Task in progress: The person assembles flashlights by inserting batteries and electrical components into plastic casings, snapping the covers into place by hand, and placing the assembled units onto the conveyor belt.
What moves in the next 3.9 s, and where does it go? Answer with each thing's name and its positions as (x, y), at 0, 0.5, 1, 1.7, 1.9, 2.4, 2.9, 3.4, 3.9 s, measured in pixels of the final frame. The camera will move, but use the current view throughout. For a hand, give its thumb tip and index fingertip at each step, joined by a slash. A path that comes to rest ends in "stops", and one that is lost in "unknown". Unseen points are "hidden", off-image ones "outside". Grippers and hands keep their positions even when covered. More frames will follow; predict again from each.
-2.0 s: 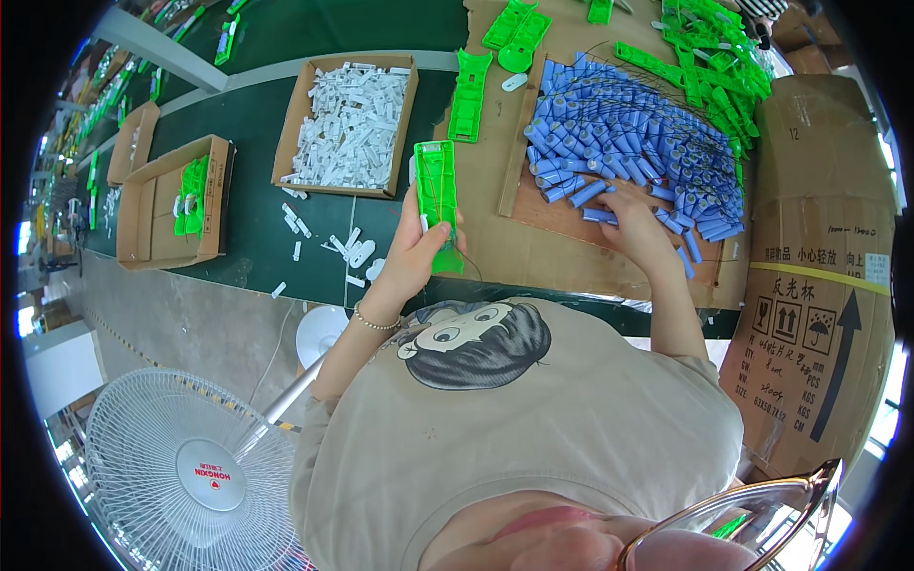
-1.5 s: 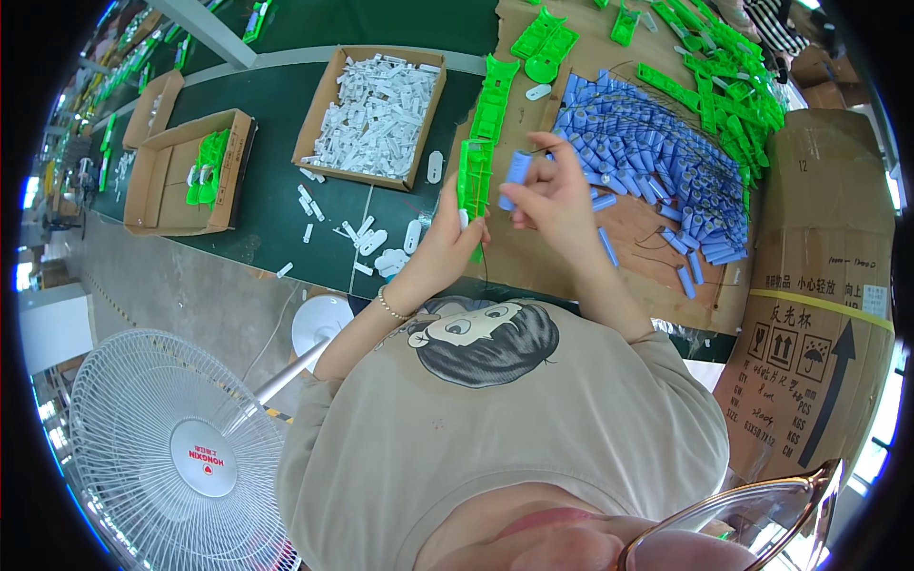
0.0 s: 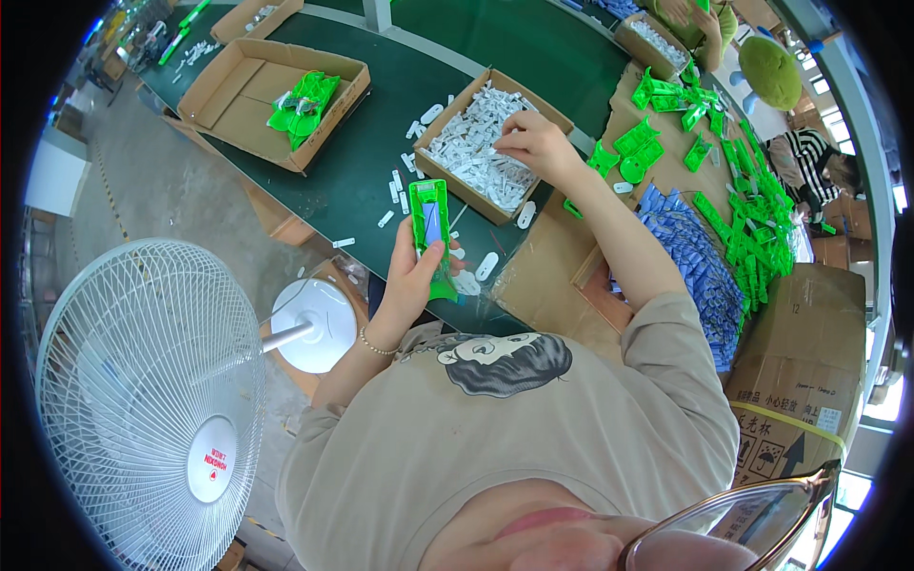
green flashlight casing: (431, 233) (491, 226) (502, 241) (576, 57) (582, 80) (599, 69) stops
blue battery: (431, 223) (496, 219) (510, 233) (579, 61) (583, 80) (600, 72) stops
small white plastic piece: (498, 148) (502, 190) (503, 199) hidden hidden hidden hidden hidden hidden
green flashlight casing: (598, 164) (598, 164) (598, 164) (598, 164) (598, 164) (598, 164) (572, 199) (547, 221) hidden
left hand: (442, 243)/(437, 218) (491, 244)/(484, 211) (500, 257)/(496, 223) (410, 239)/(418, 211) (410, 246)/(415, 218) (454, 250)/(455, 219) (454, 266)/(459, 241) (514, 256)/(520, 209) (484, 249)/(485, 203)
right hand: (509, 159)/(506, 152) (519, 197)/(516, 190) (513, 203)/(527, 194) (571, 80)/(568, 80) (568, 96)/(572, 101) (633, 159)/(612, 144) (594, 205)/(581, 179) (533, 274)/(546, 220) (761, 211)/(771, 221)

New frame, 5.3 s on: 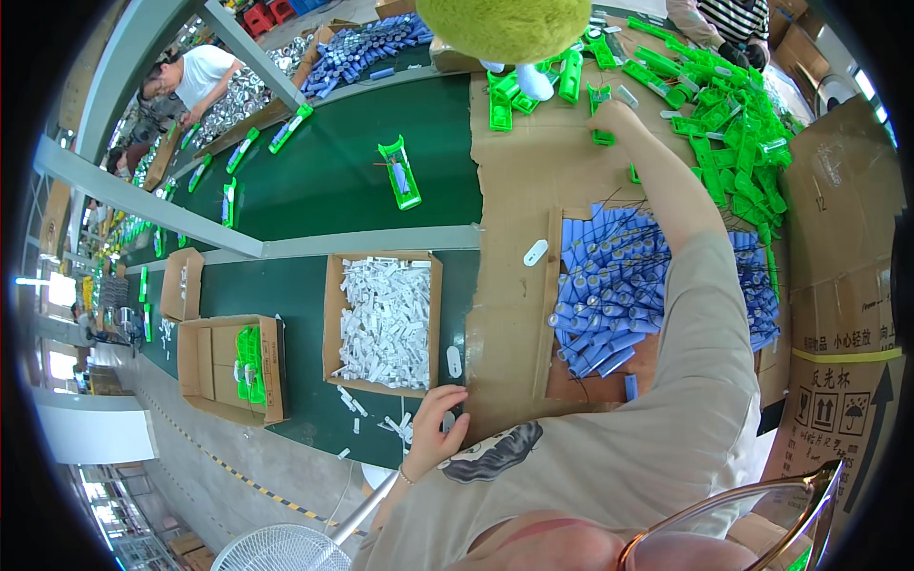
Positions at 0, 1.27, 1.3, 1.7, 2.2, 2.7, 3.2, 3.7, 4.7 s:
green flashlight casing: hidden (625, 65) (624, 63) (592, 125) (613, 167) (554, 406) (374, 409) (350, 392) (414, 358)
green flashlight casing: (601, 114) (564, 172) stops
left hand: (467, 416)/(465, 396) (470, 403)/(471, 385) (470, 403)/(470, 384) (471, 403)/(472, 384) (470, 406)/(472, 385) (511, 407)/(520, 359) (367, 432)/(390, 383) (370, 408)/(343, 361) (416, 382)/(402, 347)
right hand: (591, 129)/(605, 122) (633, 100)/(636, 87) (633, 94)/(638, 84) (618, 149)/(616, 124) (649, 209)/(637, 172) (600, 395)/(545, 392) (487, 476)/(439, 399) (474, 423)/(457, 417) (537, 376)/(538, 367)

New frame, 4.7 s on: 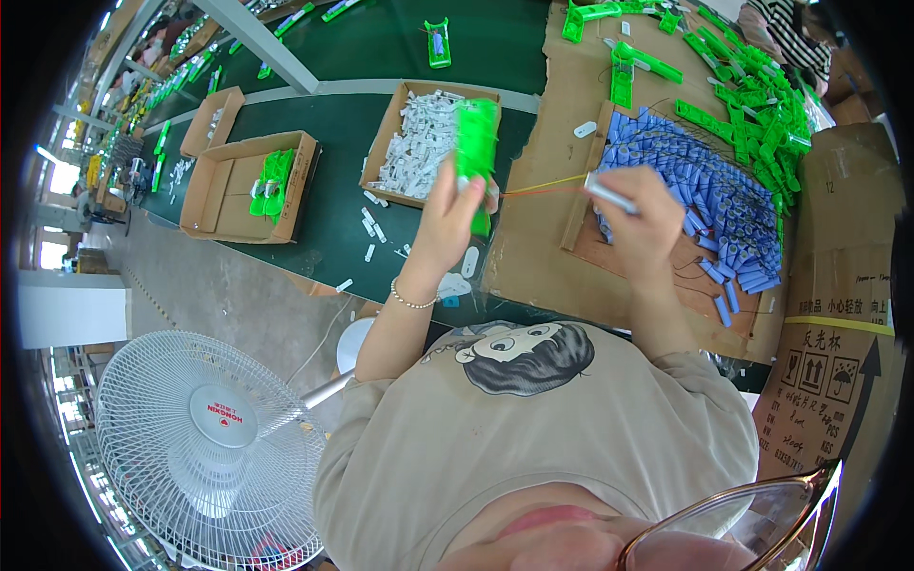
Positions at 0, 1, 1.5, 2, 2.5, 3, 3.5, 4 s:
green flashlight casing: (476, 157) (512, 196) (517, 202) (517, 206) (528, 229) (522, 277) (521, 216) (496, 200)
left hand: (472, 178)/(465, 148) (528, 236)/(519, 187) (547, 253)/(519, 182) (544, 263)/(517, 191) (529, 244)/(487, 177) (525, 260)/(518, 195) (534, 255)/(515, 192) (504, 235)/(491, 189)
right hand: (589, 195)/(595, 179) (590, 188)/(591, 171) (552, 190)/(549, 176) (544, 189)/(543, 161) (537, 204)/(532, 171) (545, 218)/(507, 204) (533, 200)/(532, 165) (508, 258)/(519, 252)

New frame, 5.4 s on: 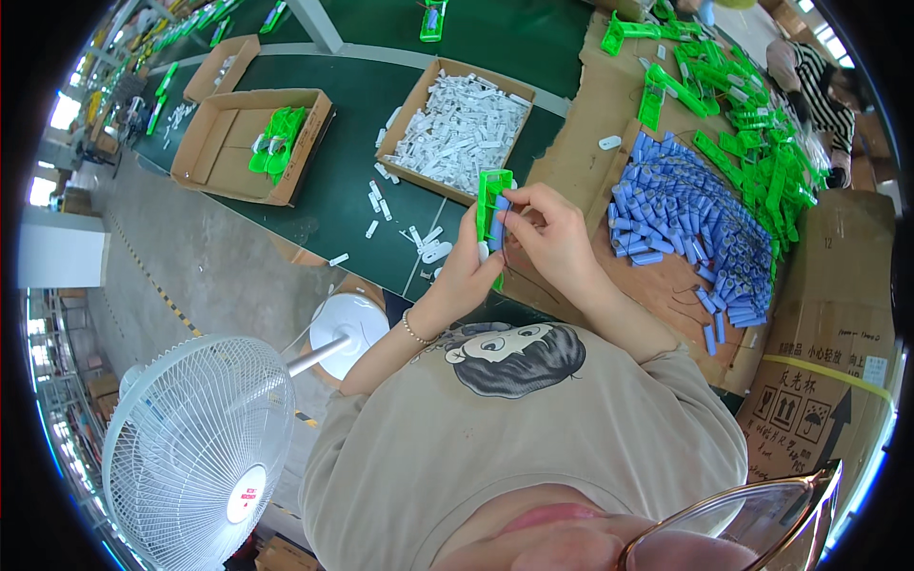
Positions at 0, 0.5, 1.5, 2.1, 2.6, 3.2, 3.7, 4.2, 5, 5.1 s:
green flashlight casing: (493, 221) (437, 242) (386, 241) (417, 227) (429, 249) (491, 2) (511, 32) stops
blue battery: (498, 218) (438, 237) (386, 232) (416, 218) (434, 232) (495, 2) (514, 33) stops
small white plastic piece: hidden hidden hidden (439, 178) (461, 193) hidden hidden hidden hidden hidden
green flashlight casing: (651, 103) (651, 103) (651, 103) (651, 103) (651, 103) (651, 103) (655, 103) (678, 124) (541, 100) (531, 89)
green flashlight casing: (680, 91) (680, 91) (680, 91) (680, 91) (680, 91) (680, 91) (680, 91) (656, 99) (546, 273) (548, 264)
left hand: (502, 254)/(496, 202) (462, 250)/(461, 227) (429, 239)/(424, 217) (457, 228)/(450, 209) (462, 242)/(465, 221) (424, 247)/(421, 219) (432, 252)/(435, 230) (463, 211)/(468, 192) (520, 121)/(534, 90) (519, 126)/(520, 85)
right hand: (510, 221)/(514, 192) (465, 206)/(458, 181) (463, 148)/(463, 142) (457, 182)/(465, 189) (468, 189)/(495, 186) (494, 42)/(497, 46) (632, 92)/(654, 86) (672, 119)/(661, 79) (529, 234)/(499, 193) (518, 247)/(501, 209)

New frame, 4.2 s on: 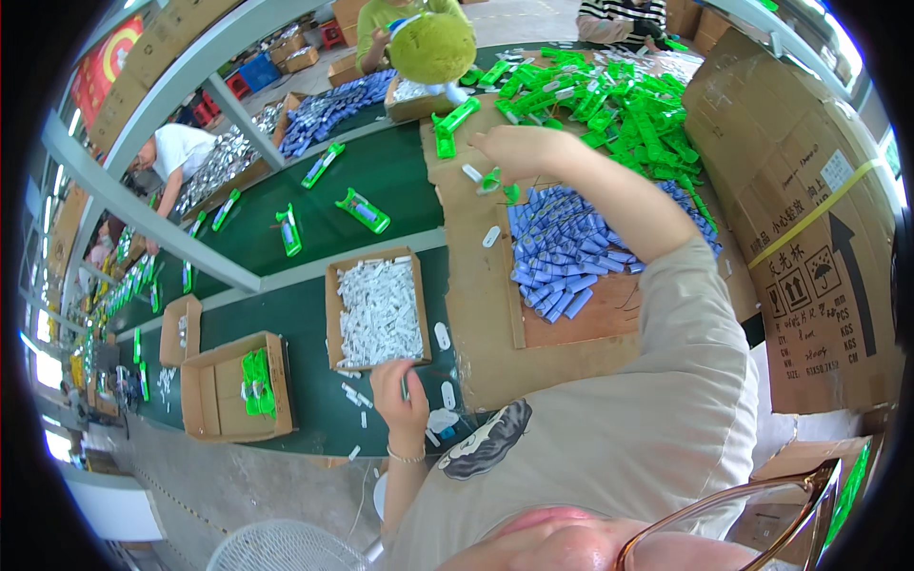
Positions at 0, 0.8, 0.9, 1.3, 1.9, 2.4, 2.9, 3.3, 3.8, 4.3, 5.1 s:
green flashlight casing: (511, 191) (370, 308) (358, 309) (339, 323) (370, 321) (365, 333) (374, 319) (355, 336) (367, 328) (444, 332) (469, 380)
green flashlight casing: (490, 180) (461, 399) (464, 389) (453, 378) stops
left hand: (412, 372)/(406, 358) (386, 306)/(383, 272) (387, 310)/(372, 277) (369, 325)/(350, 297) (404, 328)/(385, 297) (396, 336)/(378, 304) (405, 318)/(393, 287) (376, 339)/(371, 287) (385, 331)/(372, 305) (447, 356)/(439, 323) (465, 367)/(452, 345)
right hand: (514, 182)/(485, 156) (460, 364)/(425, 346) (464, 374)/(436, 354) (486, 333)/(473, 320) (475, 335)/(463, 313) (469, 331)/(457, 315) (474, 340)/(456, 324) (467, 348)/(445, 284) (496, 341)/(473, 348) (478, 326)/(494, 347) (471, 335)/(445, 322)

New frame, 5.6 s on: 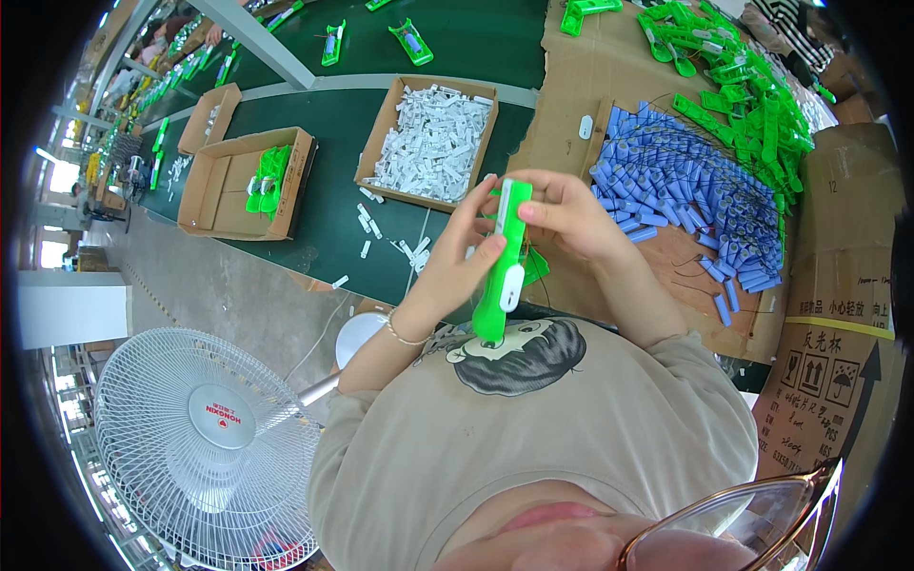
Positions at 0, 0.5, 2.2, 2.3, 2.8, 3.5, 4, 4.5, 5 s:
green flashlight casing: (503, 257) (483, 184) (485, 191) (485, 192) (475, 202) (390, 256) (393, 251) (402, 227) (385, 202)
blue battery: hidden hidden (516, 196) (501, 195) (483, 211) (387, 247) (391, 242) (397, 213) (385, 200)
small white plastic piece: hidden hidden hidden hidden hidden hidden (427, 140) (430, 152) (433, 170)
left hand: (518, 252)/(498, 180) (489, 229)/(470, 178) (493, 226)/(485, 186) (494, 230)/(489, 189) (484, 243)/(479, 198) (392, 256)/(399, 239) (395, 245)/(401, 236) (404, 218)/(411, 218) (417, 203)/(393, 182)
right hand: (522, 215)/(493, 192) (505, 224)/(509, 222) (512, 196)/(522, 169) (496, 201)/(505, 169) (483, 214)/(485, 188) (448, 149)/(444, 142) (443, 140)/(435, 134) (441, 154)/(443, 145) (429, 180)/(433, 177)

